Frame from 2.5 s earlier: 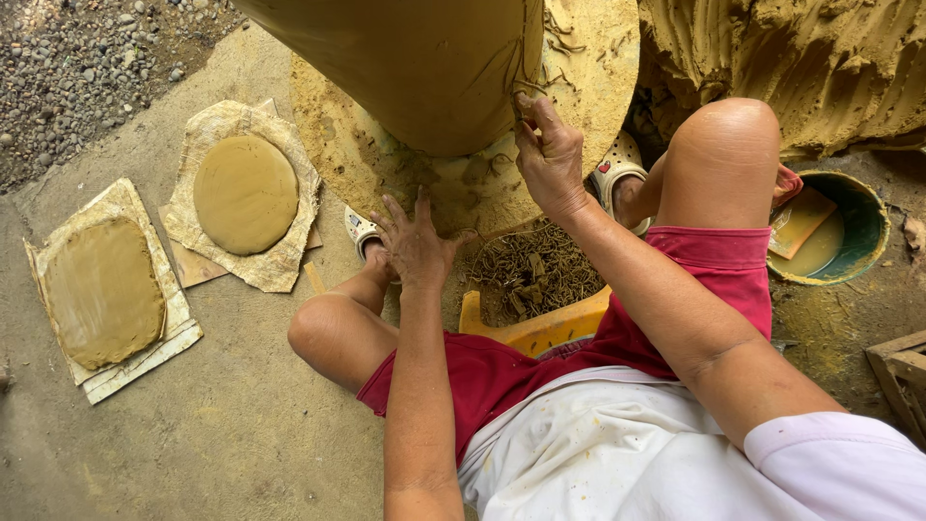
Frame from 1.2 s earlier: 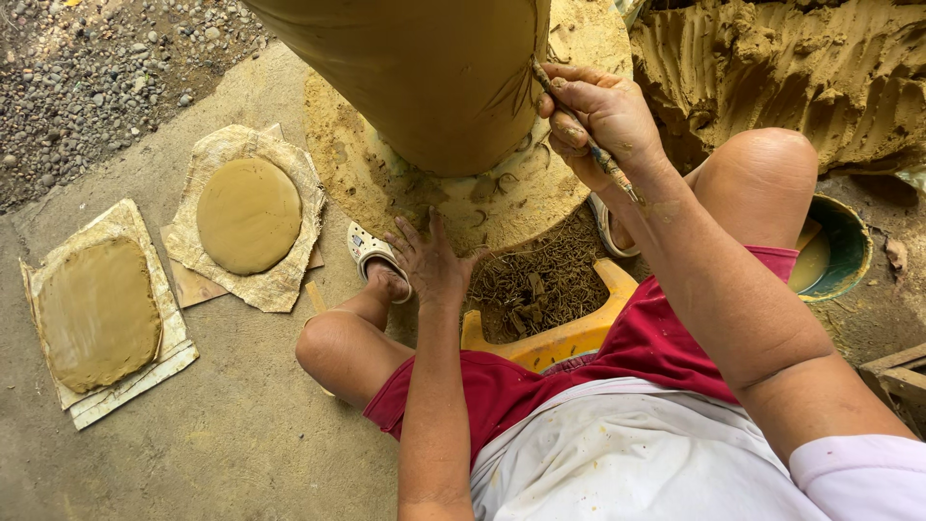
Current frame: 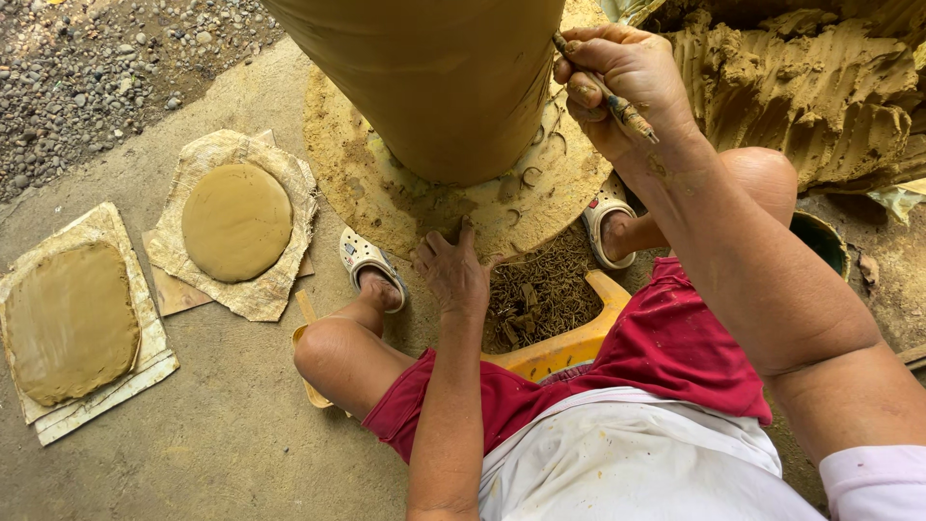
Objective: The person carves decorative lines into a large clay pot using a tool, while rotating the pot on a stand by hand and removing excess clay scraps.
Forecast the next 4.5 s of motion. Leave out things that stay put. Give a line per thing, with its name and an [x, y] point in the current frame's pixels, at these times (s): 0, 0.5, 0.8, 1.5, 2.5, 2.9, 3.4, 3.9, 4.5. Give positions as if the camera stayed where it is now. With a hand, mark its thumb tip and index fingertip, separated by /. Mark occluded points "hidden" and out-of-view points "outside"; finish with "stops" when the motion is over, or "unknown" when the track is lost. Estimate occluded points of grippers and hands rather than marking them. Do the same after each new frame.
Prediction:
thin carving tool: [606, 91] [587, 119] [574, 144] [597, 121] [591, 127] [585, 145] [556, 222] [557, 294] [627, 201]
left hand: [496, 266]/[466, 223] [511, 259]/[477, 218] [510, 261]/[477, 217] [507, 261]/[472, 217] [508, 263]/[476, 217] [503, 266]/[476, 218] [466, 257]/[458, 218] [487, 267]/[489, 256] [491, 270]/[450, 242]
right hand: [575, 42]/[568, 38] [562, 64]/[554, 50] [545, 87]/[535, 73] [582, 69]/[569, 53] [571, 70]/[560, 57] [561, 83]/[549, 70] [534, 185]/[519, 164] [524, 291]/[510, 280] [604, 177]/[606, 155]

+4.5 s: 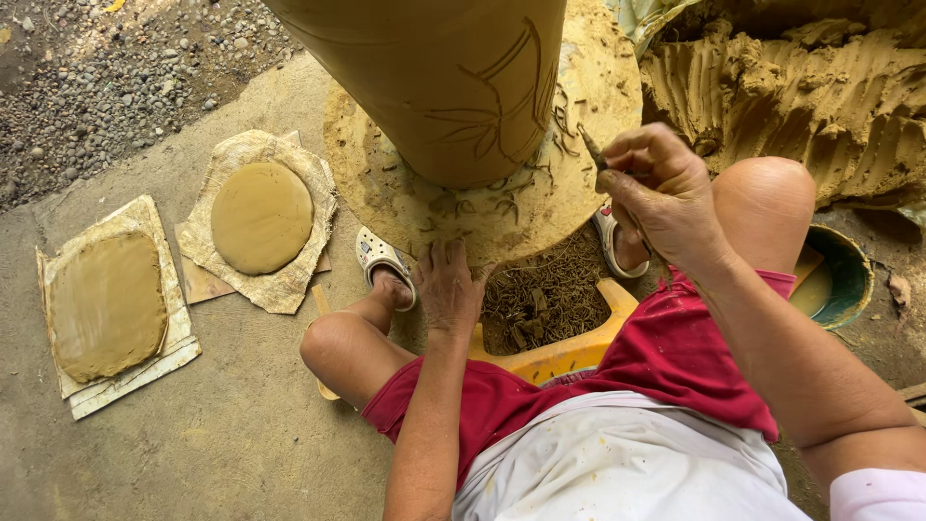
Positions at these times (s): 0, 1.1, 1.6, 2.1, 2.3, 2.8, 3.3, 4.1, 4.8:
large clay pot: [441, 80] [435, 103] stops
thin carving tool: [625, 200] [534, 99] [522, 93] [523, 97] [538, 108] [552, 102] [523, 87] [550, 98] [518, 257]
left hand: [497, 269]/[458, 240] [479, 267]/[419, 229] [472, 268]/[418, 229] [473, 268]/[416, 228] [472, 267]/[416, 228] [467, 265]/[414, 226] [469, 267]/[412, 228] [464, 269]/[410, 226] [492, 254]/[477, 236]
right hand: [604, 176]/[606, 156] [525, 98]/[538, 100] [528, 96]/[534, 96] [533, 103]/[534, 105] [544, 105]/[550, 113] [555, 106]/[571, 119] [524, 87]/[535, 90] [563, 100]/[570, 111] [524, 263]/[512, 245]

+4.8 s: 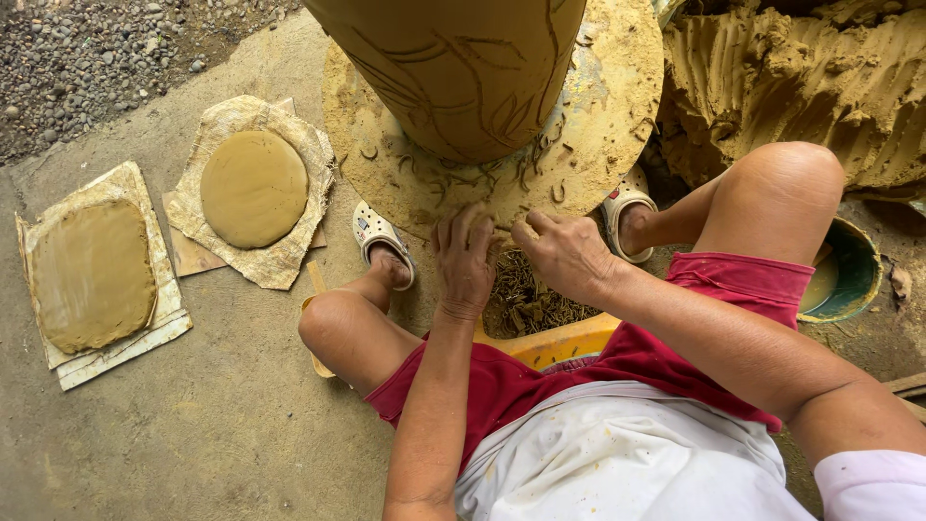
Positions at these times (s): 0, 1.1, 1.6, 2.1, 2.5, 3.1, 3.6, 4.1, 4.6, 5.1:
large clay pot: [456, 69] [462, 71] [464, 86] [464, 84] [471, 70] [472, 49] [461, 34] stops
thin carving tool: [528, 240] [572, 202] [573, 189] [539, 186] [545, 163] [576, 149] [587, 137] [588, 132] [589, 117] [582, 134]
left hand: [500, 236]/[486, 217] [434, 229]/[391, 200] [448, 234]/[399, 207] [453, 237]/[403, 190] [473, 225]/[431, 190] [476, 235]/[400, 182] [497, 237]/[422, 195] [499, 238]/[426, 194] [508, 237]/[437, 195] [520, 234]/[448, 196]
right hand: [535, 247]/[523, 227] [569, 203]/[576, 195] [568, 192]/[574, 180] [532, 186]/[524, 156] [532, 146]/[531, 118] [570, 103]/[565, 89] [580, 81]/[574, 73] [581, 73]/[572, 67] [579, 62]/[573, 57] [571, 73]/[565, 69]

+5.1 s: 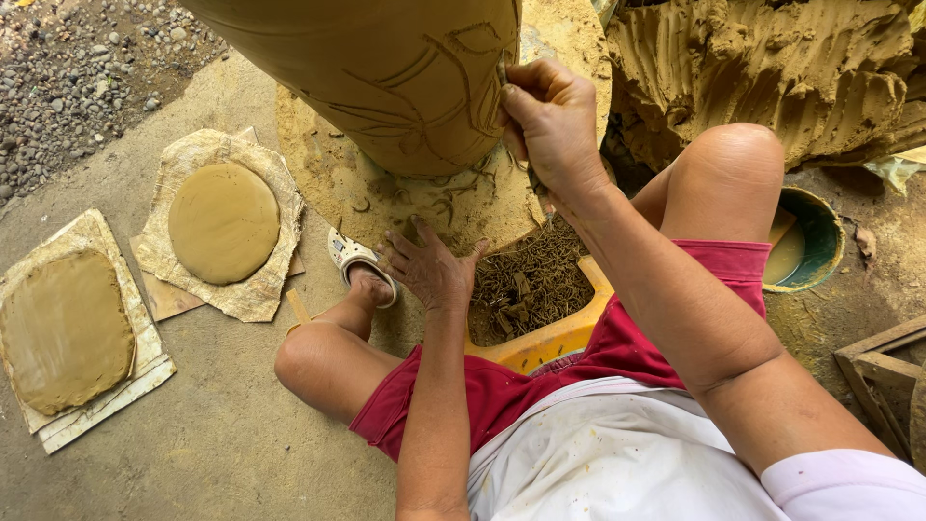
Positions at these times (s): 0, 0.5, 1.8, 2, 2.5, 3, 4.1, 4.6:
large clay pot: [385, 72] [385, 72] [385, 72] [385, 72] [385, 72] [377, 70] [391, 101] [391, 101]
thin carving tool: [525, 148] [513, 156] [533, 137] [527, 144] [516, 177] [541, 126] [486, 108] [495, 117]
left hand: [488, 245]/[410, 216] [496, 240]/[416, 217] [472, 250]/[415, 220] [471, 249]/[415, 222] [468, 251]/[412, 222] [463, 254]/[408, 226] [451, 265]/[393, 229] [448, 264]/[392, 228]
right hand: [504, 89]/[498, 85] [492, 112]/[486, 103] [514, 87]/[505, 78] [508, 96]/[500, 90] [490, 130]/[481, 120] [528, 114]/[532, 102] [476, 101]/[476, 97] [489, 114]/[493, 114]

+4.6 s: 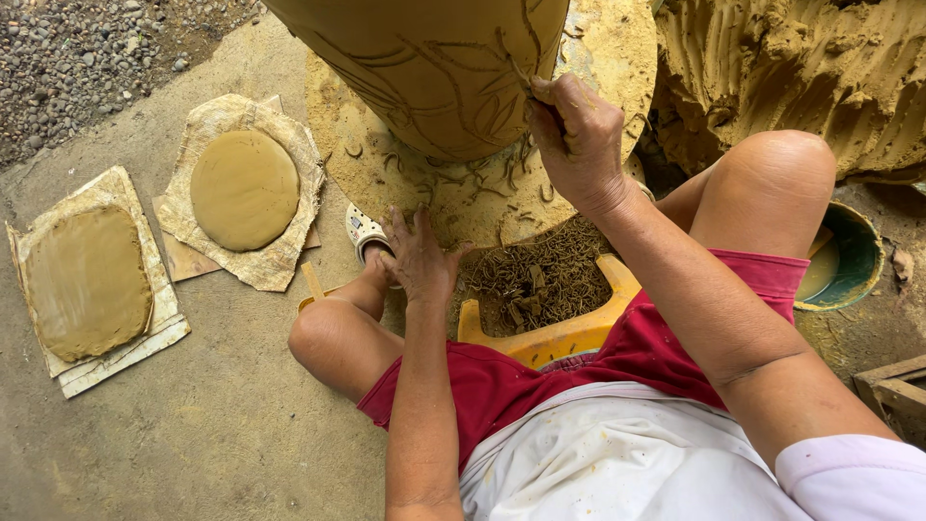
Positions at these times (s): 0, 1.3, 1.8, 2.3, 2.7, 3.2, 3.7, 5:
thin carving tool: [538, 98] [557, 77] [569, 130] [546, 121] [546, 122] [538, 137] [551, 122] [539, 147]
right hand: [532, 95]/[537, 95] [552, 70]/[557, 70] [559, 122]/[567, 130] [537, 118]/[542, 113] [534, 119]/[539, 118] [529, 136]/[540, 140] [544, 118]/[549, 112] [539, 143]/[545, 149]

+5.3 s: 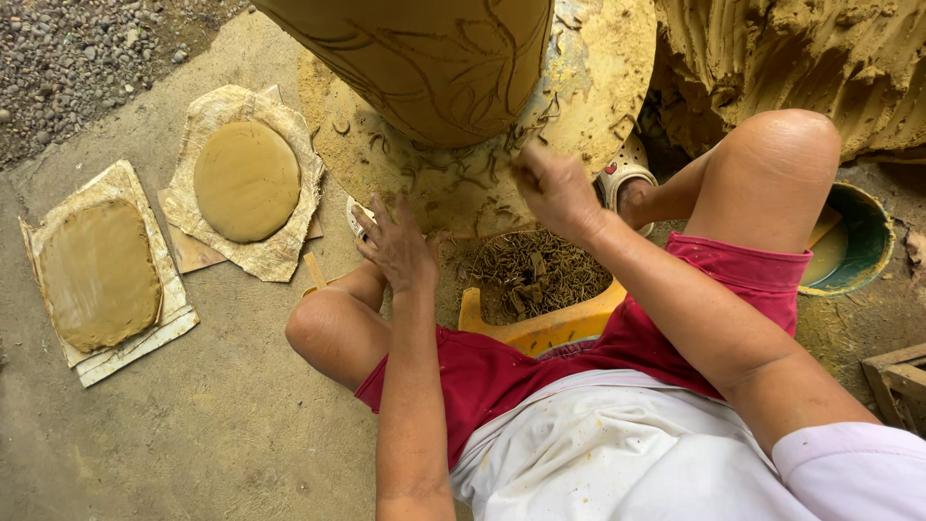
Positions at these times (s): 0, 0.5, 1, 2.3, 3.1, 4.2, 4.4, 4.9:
large clay pot: [422, 64] [419, 77] [420, 81] [400, 77] stops
thin carving tool: [525, 168] [508, 226] [558, 134] [565, 120] [571, 92] [640, 52] [657, 38] [568, 119]
left hand: [442, 239]/[400, 193] [441, 223]/[435, 219] [468, 227]/[402, 206] [460, 234]/[414, 204] [456, 232]/[411, 201] stops
right hand: [517, 170]/[527, 173] [502, 232]/[502, 223] [552, 131]/[557, 127] [472, 71]/[482, 76] [471, 49]/[473, 64] [526, 1]/[532, 22] outside/[551, 8] [476, 84]/[478, 86]

